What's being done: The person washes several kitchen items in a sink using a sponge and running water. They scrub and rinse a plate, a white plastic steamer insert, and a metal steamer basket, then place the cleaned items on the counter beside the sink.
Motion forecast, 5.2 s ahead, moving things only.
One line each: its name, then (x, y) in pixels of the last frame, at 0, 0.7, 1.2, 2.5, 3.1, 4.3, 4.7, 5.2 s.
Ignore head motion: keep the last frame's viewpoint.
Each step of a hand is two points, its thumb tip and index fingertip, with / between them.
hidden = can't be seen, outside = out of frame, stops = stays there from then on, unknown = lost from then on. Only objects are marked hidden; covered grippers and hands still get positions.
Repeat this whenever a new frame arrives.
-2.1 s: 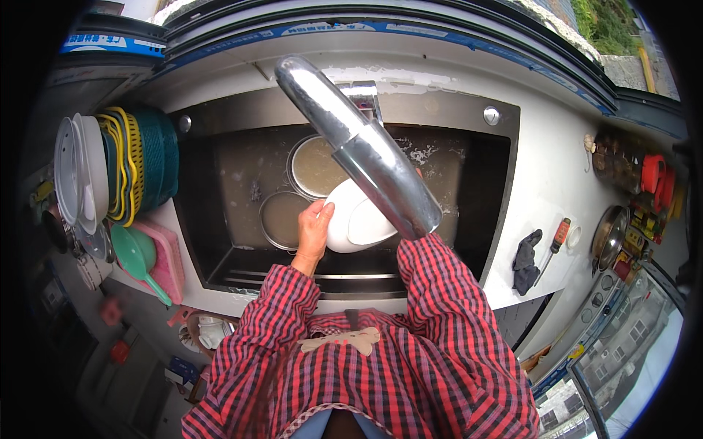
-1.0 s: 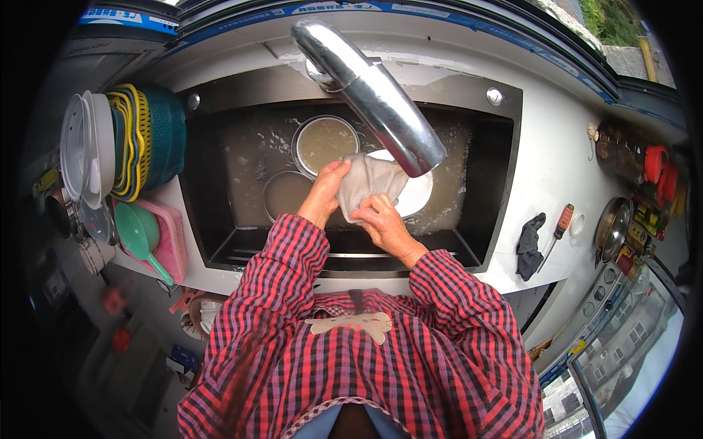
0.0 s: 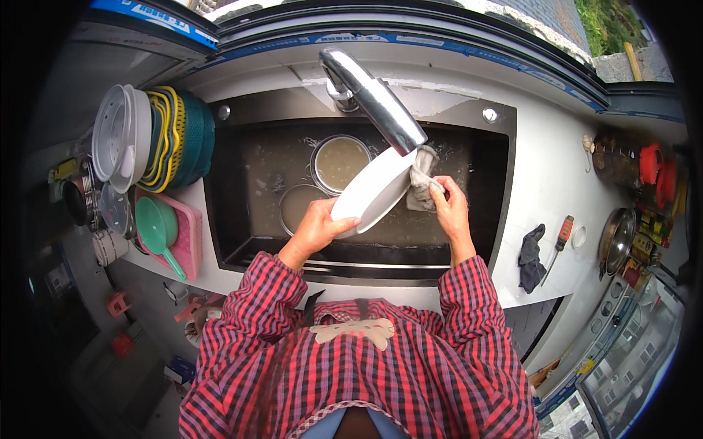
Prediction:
white oval plate with blue leaf pattern: (373, 191) (364, 238) (467, 198) (545, 144) (564, 155) stops
light grey dishcloth: (422, 181) (404, 181) (404, 181) (404, 181) (404, 181) (359, 152) (349, 198) (361, 179)
white plastic steamer insert: (342, 164) (342, 164) (342, 164) (342, 164) (342, 164) (350, 165) (351, 175) (362, 170)
left hand: (359, 223)/(357, 209) (336, 286)/(346, 271) (324, 272)/(339, 244) (352, 299)/(357, 280) (332, 305)/(327, 288) (328, 163)/(325, 156) (326, 168)/(330, 157) (336, 171)/(339, 159)
right hand: (432, 188)/(431, 186) (409, 231)/(401, 222) (499, 221)/(497, 205) (559, 175)/(553, 172) (437, 222)/(441, 190) (354, 163)/(356, 147) (345, 194)/(347, 187) (349, 203)/(352, 182)

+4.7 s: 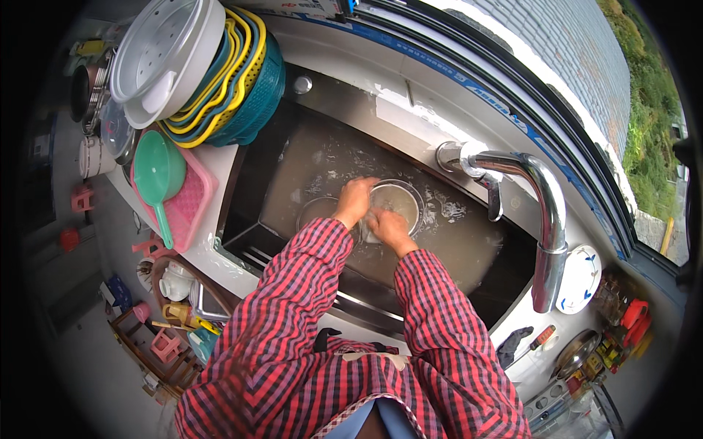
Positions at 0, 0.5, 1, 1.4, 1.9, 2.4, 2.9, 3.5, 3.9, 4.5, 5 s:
light grey dishcloth: (373, 224) (398, 215) (399, 226) (421, 244) (433, 244) (445, 244) (459, 240) (430, 243) (420, 229) (437, 239) (427, 238)
white plastic steamer insert: (392, 209) (407, 211) (396, 218) (395, 215) (391, 207) (381, 205) (380, 203) (394, 229) (416, 252) (438, 262) (429, 237)
round metal pot: (393, 210) (409, 214) (404, 223) (400, 210) stops
left hand: (369, 188)/(376, 177) (379, 197)/(386, 186) (373, 195)/(381, 184) (368, 198)/(367, 188) (367, 195)/(372, 188) (400, 224)/(404, 212) (401, 228)/(401, 218) (379, 217)/(381, 217) (405, 258)/(402, 255) (399, 252)/(401, 251) (387, 227)/(400, 213)
right hand: (373, 219)/(376, 212) (378, 234)/(388, 214) (397, 235)/(400, 230) (426, 231)/(429, 235) (455, 246)/(462, 242) (441, 244)/(448, 239) (459, 242)/(477, 228) (436, 237)/(439, 232) (431, 228)/(439, 226) (447, 227)/(452, 222) (431, 248)/(435, 250)

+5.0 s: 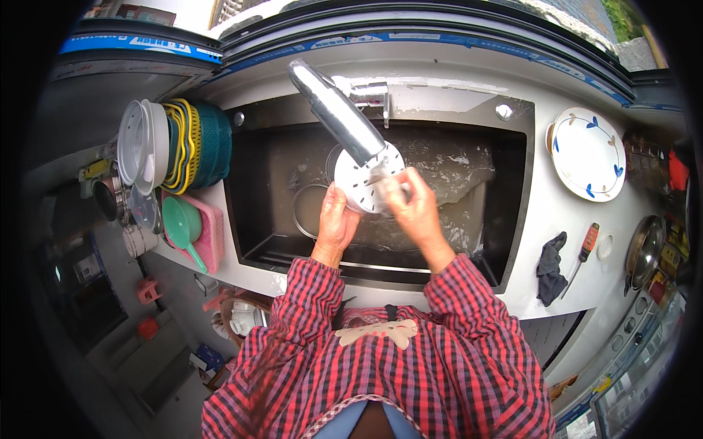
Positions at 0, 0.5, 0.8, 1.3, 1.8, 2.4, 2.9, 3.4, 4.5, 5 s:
light grey dishcloth: (386, 182) (438, 172) (404, 192) (406, 172) (417, 198) (425, 207) (431, 179) (442, 187) (442, 204) (442, 204)
white plastic steamer insert: (368, 177) (364, 181) (349, 179) (357, 172) (364, 183) (384, 228) (359, 215) (354, 203) (350, 222) (353, 228)
left hand: (339, 187)/(352, 171) (334, 196)/(343, 179) (333, 188)/(340, 171) (337, 195)/(346, 178) (334, 196)/(338, 180) (361, 212)/(371, 219) (326, 197)/(339, 199) (322, 179)/(338, 187) (326, 195)/(335, 209) (326, 203)/(337, 212)
right hand: (390, 188)/(398, 190) (448, 164)/(455, 161) (409, 180)/(409, 172) (402, 171)/(406, 172) (421, 186)/(412, 170) (410, 213)/(406, 203) (423, 183)/(432, 174) (433, 202)/(445, 179) (540, 375)/(544, 370) (547, 358)/(552, 351)

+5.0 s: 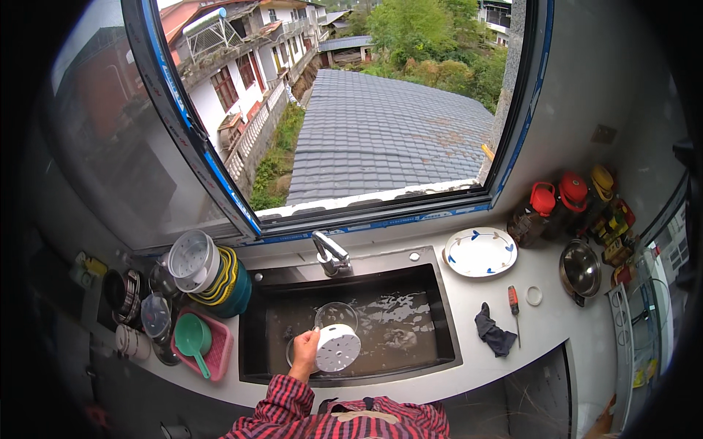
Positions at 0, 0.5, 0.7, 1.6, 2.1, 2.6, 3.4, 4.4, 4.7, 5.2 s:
light grey dishcloth: (400, 338) (400, 338) (400, 338) (400, 338) (400, 338) (400, 338) (400, 338) (390, 345) (338, 335) (392, 329)
white plastic steamer insert: (336, 348) (338, 349) (344, 352) (344, 349) (356, 346) (359, 345) (365, 338) (336, 345) (359, 332) (336, 340)
left hand: (317, 329)/(324, 339) (317, 330)/(324, 339) (323, 331)/(330, 340) (322, 329)/(331, 337) (339, 321)/(347, 331) (345, 319)/(352, 328) (349, 316)/(356, 325) (316, 337)/(324, 348) (331, 331)/(345, 340) (317, 335)/(326, 347)
right hand: (537, 383)/(541, 380) (506, 374)/(509, 370) (480, 385)/(483, 382) (437, 428)/(438, 428) outside outside outside (393, 351)/(393, 346) (346, 343)/(348, 336) (399, 319)/(403, 314)

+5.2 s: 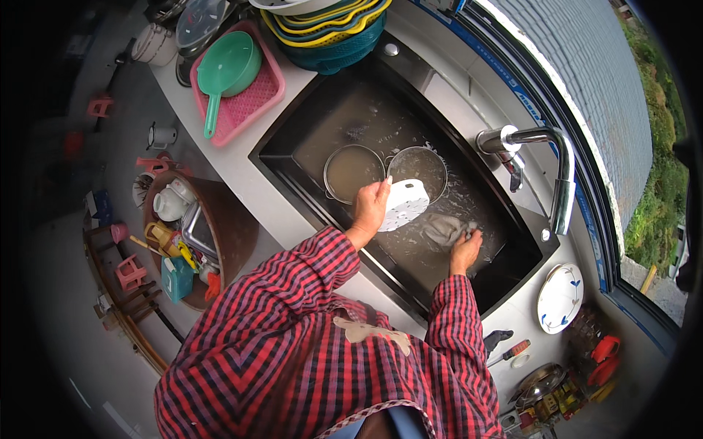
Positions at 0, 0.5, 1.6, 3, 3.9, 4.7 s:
light grey dishcloth: (446, 229) (417, 206) (431, 256) (442, 216) (443, 208) (449, 244)
white plastic steamer insert: (402, 204) (409, 210) (417, 222) (407, 213) (405, 205) (407, 228)
left hand: (389, 180)/(384, 196) (415, 203)/(403, 209) (392, 180)/(401, 198) (382, 176)/(387, 195) (392, 175)/(395, 193) (398, 218)/(407, 204)
right hand: (460, 230)/(467, 231) (419, 217)/(428, 216) (466, 221)/(454, 222) (447, 208)/(449, 210) (443, 207)/(450, 207) (457, 233)/(466, 227)

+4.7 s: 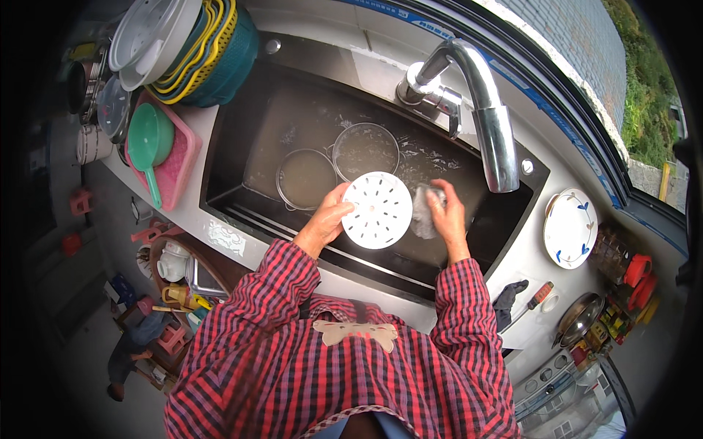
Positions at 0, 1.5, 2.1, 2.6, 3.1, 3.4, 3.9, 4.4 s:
light grey dishcloth: (425, 211) (416, 200) (434, 229) (414, 245) (455, 199) (384, 212) (324, 171) (354, 157)
white plastic steamer insert: (376, 210) (388, 169) (335, 165) (154, 12) (146, 25) stops
metal steamer basket: (306, 179) (306, 179) (306, 179) (306, 179) (306, 179) (312, 185) (330, 183) (328, 184)
left hand: (354, 207)/(363, 186) (382, 189)/(401, 168) (309, 156)/(320, 132) (118, 25)/(112, 21) (312, 145)/(310, 134) (293, 179)/(285, 168) (307, 171)/(302, 173) (304, 168)/(304, 161)
right hand: (429, 196)/(439, 185) (417, 210)/(414, 203) (436, 229)/(438, 219) (416, 243)/(422, 231) (449, 212)/(460, 197) (386, 216)/(388, 198) (316, 175)/(323, 163) (335, 177)/(339, 167)

